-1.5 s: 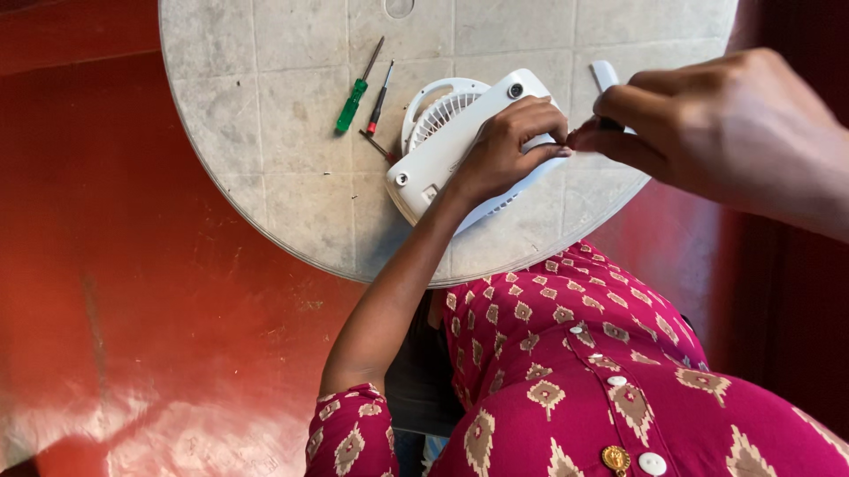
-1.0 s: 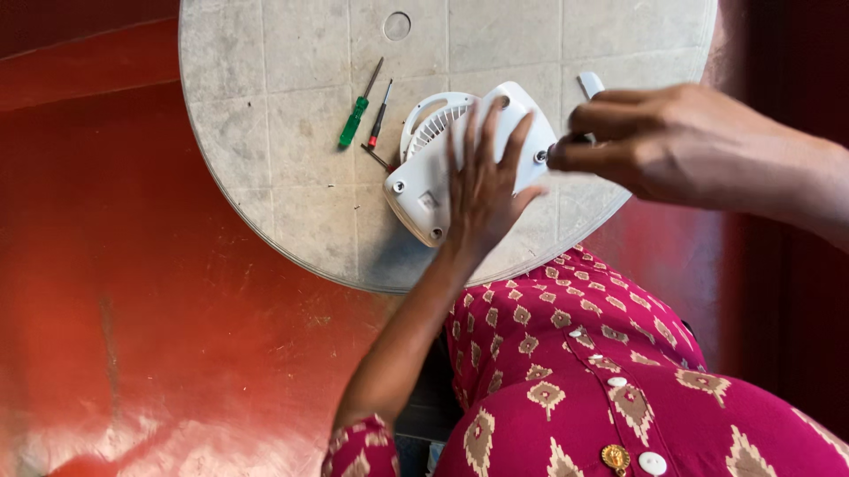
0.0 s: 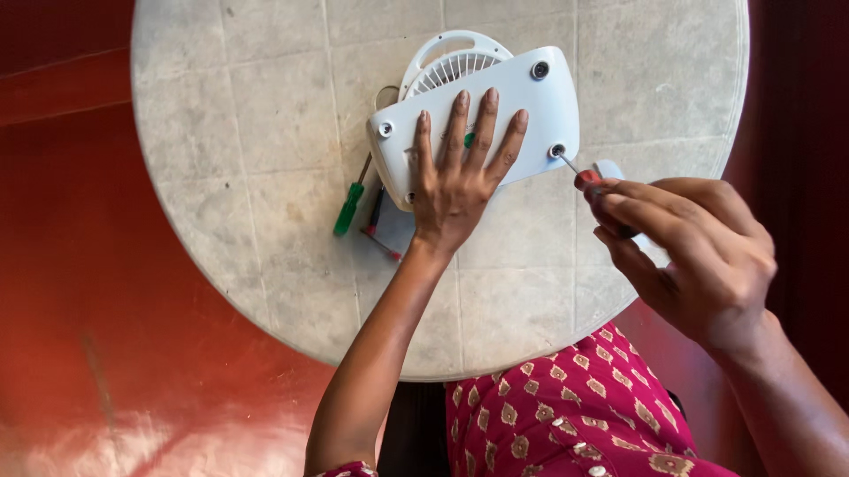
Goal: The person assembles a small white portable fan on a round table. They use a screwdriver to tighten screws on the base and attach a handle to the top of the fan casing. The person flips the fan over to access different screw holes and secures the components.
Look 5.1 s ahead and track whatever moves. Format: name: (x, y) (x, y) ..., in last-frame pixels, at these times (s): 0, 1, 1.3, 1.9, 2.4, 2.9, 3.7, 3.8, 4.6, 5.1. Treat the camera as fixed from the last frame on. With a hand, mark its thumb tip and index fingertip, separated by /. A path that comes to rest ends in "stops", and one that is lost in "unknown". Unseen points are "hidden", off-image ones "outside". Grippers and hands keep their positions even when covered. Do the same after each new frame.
small white portable fan: (471, 122) (466, 104) (466, 104) (466, 104) (446, 100) (447, 92) (466, 71) stops
large red and black handled screwdriver: (593, 186) (594, 185) (574, 181) (582, 177) (575, 114) (580, 87) (587, 128) (560, 125) stops
left hand: (494, 150)/(529, 113) (601, 209)/(586, 195) (590, 210)/(577, 199) (604, 188)/(584, 168) (560, 135)/(588, 99) (576, 111)/(589, 68) (551, 113)/(561, 102) (547, 110)/(559, 99) (554, 113)/(551, 107) (546, 109)/(547, 100)
right hand: (596, 218)/(618, 198) (590, 224)/(621, 197) (590, 255)/(573, 200) (590, 218)/(594, 174) (601, 147)/(586, 77) (584, 125)/(579, 85) (614, 96)/(585, 138) (558, 125)/(579, 158) (571, 124)/(598, 144) (591, 104)/(572, 138)

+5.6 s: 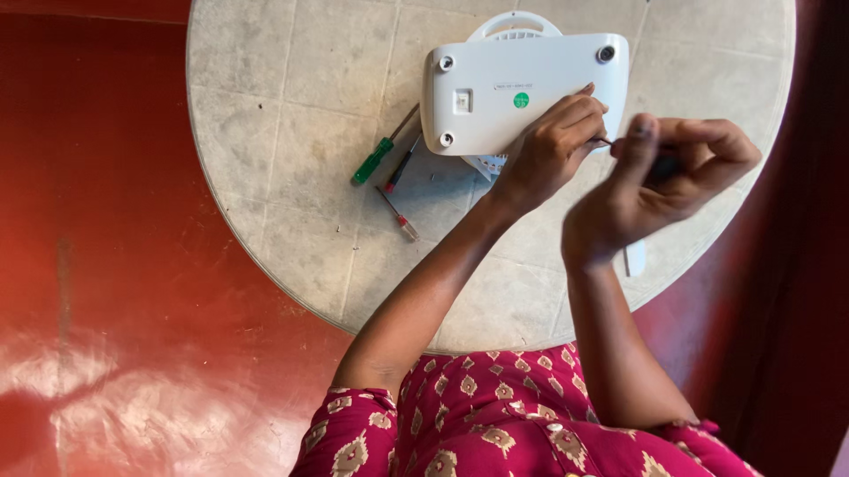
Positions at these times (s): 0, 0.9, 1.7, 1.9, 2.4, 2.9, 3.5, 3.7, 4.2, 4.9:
small white portable fan: (523, 93) (516, 89) (509, 85) (507, 87) (511, 86) (509, 95) (511, 123) (511, 127) (515, 135) (517, 131)
large red and black handled screwdriver: (642, 155) (644, 122) (625, 111) (625, 104) (607, 116) (750, 156) (680, 283) (681, 285) (641, 296) (609, 195)
left hand: (599, 140)/(600, 129) (604, 125)/(591, 120) (597, 114)/(587, 110) (600, 115)/(587, 111) (604, 117)/(589, 111) (518, 161)/(497, 137) (488, 203)/(472, 190) (488, 205)/(488, 202) (506, 204)/(510, 192) (507, 195)/(513, 176)
right hand: (656, 118)/(674, 132) (648, 140)/(655, 106) (626, 142)/(633, 92) (619, 149)/(626, 85) (636, 144)/(620, 100) (831, 154)/outside (704, 248)/(707, 238) (702, 250)/(706, 240) (646, 258)/(652, 250) (555, 180)/(596, 118)

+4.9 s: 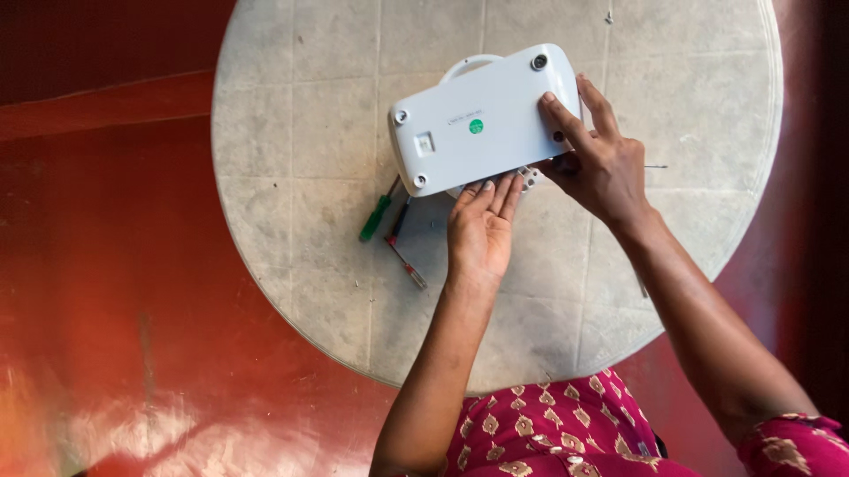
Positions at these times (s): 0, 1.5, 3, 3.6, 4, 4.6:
small white portable fan: (484, 122) (531, 272) (520, 302) (517, 307) (518, 308) (516, 314)
large red and black handled screwdriver: (584, 164) (592, 196) (572, 249) (570, 253) (571, 248) (574, 257)
left hand: (488, 183)/(493, 165) (462, 240)/(443, 237) (519, 253)/(514, 248) (521, 262)/(533, 253) stops
right hand: (532, 161)/(551, 95) (563, 218)/(574, 204) (543, 258)/(557, 249) (542, 255)/(555, 250) (543, 250)/(551, 243) (544, 263)/(549, 258)

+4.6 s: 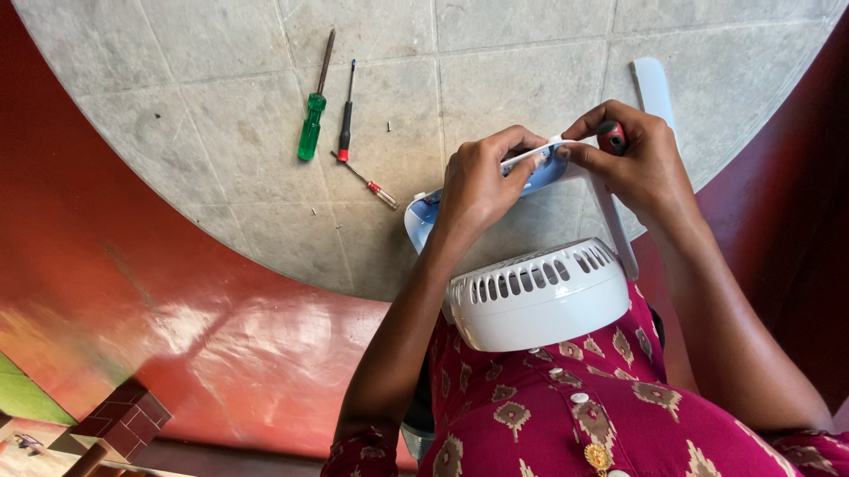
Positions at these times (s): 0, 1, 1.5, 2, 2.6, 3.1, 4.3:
small white portable fan: (527, 245) (541, 233) (528, 236) (528, 239) (528, 238) (529, 237) (527, 213)
large red and black handled screwdriver: (612, 138) (646, 131) (615, 132) (610, 130) (609, 130) (612, 128) (653, 141)
left hand: (540, 157)/(545, 145) (434, 178)/(426, 161) (509, 155)/(522, 138) (527, 140)/(541, 126) (531, 152)/(525, 147) (529, 148)/(530, 127) (413, 173)/(393, 146)
right hand: (565, 150)/(573, 139) (600, 137)/(606, 127) (572, 137)/(581, 129) (571, 136)/(580, 125) (570, 137)/(579, 127) (569, 136)/(578, 126) (604, 153)/(618, 127)

